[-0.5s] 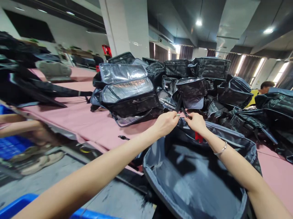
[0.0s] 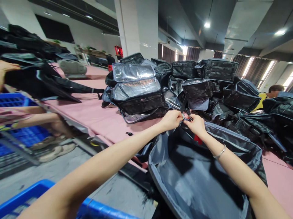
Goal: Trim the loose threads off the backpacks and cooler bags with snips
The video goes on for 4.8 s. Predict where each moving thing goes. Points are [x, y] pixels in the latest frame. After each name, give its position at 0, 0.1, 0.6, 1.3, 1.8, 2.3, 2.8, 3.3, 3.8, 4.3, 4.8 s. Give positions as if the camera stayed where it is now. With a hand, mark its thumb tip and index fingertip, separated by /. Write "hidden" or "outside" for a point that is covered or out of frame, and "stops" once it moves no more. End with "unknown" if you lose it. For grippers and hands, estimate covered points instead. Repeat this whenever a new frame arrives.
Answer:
thread snips with red ribbon: [189, 119] [188, 119] [193, 121] [190, 125] [189, 125] [194, 120] [188, 117] stops
right hand: [185, 122]/[185, 120] [185, 122]/[185, 121] [188, 122]/[189, 121] [187, 126]/[188, 127] [187, 126]/[188, 125] [190, 120]/[190, 121] [184, 120]/[185, 119] [181, 121]/[182, 119] [184, 119]/[183, 119] stops

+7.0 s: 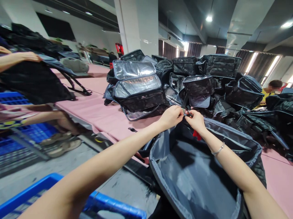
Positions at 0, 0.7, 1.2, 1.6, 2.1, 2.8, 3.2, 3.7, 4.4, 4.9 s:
black backpack with grey lining: [204, 169] [201, 163] [199, 160] [201, 164] [203, 170] [207, 171] stops
thread snips with red ribbon: [189, 114] [189, 115] [187, 121] [189, 120] [188, 123] [187, 126] [188, 125] [188, 127] [190, 130] [187, 121]
right hand: [187, 117]/[186, 115] [186, 117]/[187, 116] [181, 121]/[180, 124] [182, 120]/[182, 124] [180, 123]/[186, 129] [180, 126]/[182, 132] [181, 125]/[182, 130] [181, 128]/[181, 132] [182, 127]/[183, 132] [181, 123]/[185, 127]

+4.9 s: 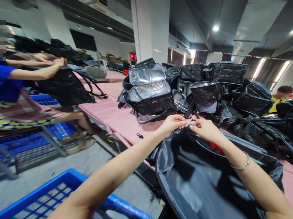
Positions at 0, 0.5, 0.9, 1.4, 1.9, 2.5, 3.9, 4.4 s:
thread snips with red ribbon: [197, 125] [199, 119] [201, 120] [200, 125] [196, 123] [203, 119] [206, 121] [206, 121]
left hand: [190, 123]/[185, 123] [183, 117]/[184, 113] [187, 126]/[185, 124] [188, 122]/[187, 125] [185, 120]/[184, 123] [183, 118]/[182, 116] [188, 126]/[190, 123] [191, 121]/[189, 123]
right hand: [191, 126]/[195, 131] [194, 120]/[197, 127] [197, 121]/[197, 121] [197, 126]/[199, 125] [193, 124]/[196, 125] [200, 116]/[200, 119] [202, 126]/[202, 126] [202, 126]/[202, 126]

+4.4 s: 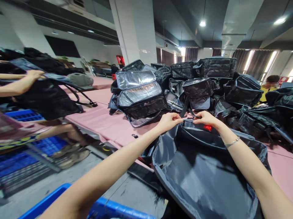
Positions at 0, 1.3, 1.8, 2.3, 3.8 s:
black backpack with grey lining: [208, 170] hidden [234, 168] [238, 176] [248, 179]
thread snips with red ribbon: [197, 117] hidden [236, 119] [235, 120] [233, 120]
small mint-green chalk piece: hidden [144, 148] [157, 135] [166, 126] hidden
left hand: [182, 119]/[180, 121] [176, 155]/[176, 152] unknown

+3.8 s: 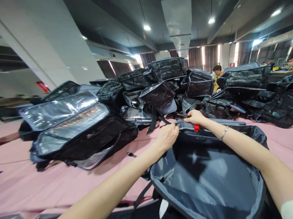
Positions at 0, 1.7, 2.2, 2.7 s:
black backpack with grey lining: [208, 167] [198, 164] outside hidden
thread snips with red ribbon: [187, 116] [206, 123] [281, 166] hidden
right hand: [184, 121]/[187, 122] [201, 137]/[203, 127] [260, 165]/[271, 165] unknown

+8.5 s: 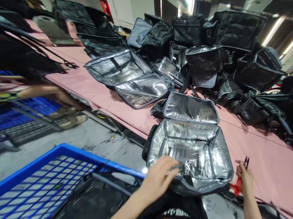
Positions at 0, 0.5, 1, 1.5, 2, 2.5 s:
thread snips with red ribbon: [246, 164] [233, 162] [246, 185] [244, 176] [204, 188] [204, 191]
black cooler bag with foil lining: [189, 149] [190, 156] [198, 157] [201, 154] [198, 157] [199, 157]
left hand: [174, 172]/[176, 166] [147, 168]/[147, 164] [156, 160]/[156, 155] [191, 186]/[193, 177] [189, 194]/[190, 183] [188, 194]/[189, 183]
right hand: [240, 161]/[236, 161] [225, 163]/[226, 159] [236, 183]/[237, 179] [237, 173]/[242, 167] [203, 190]/[203, 188] [201, 195]/[201, 191]

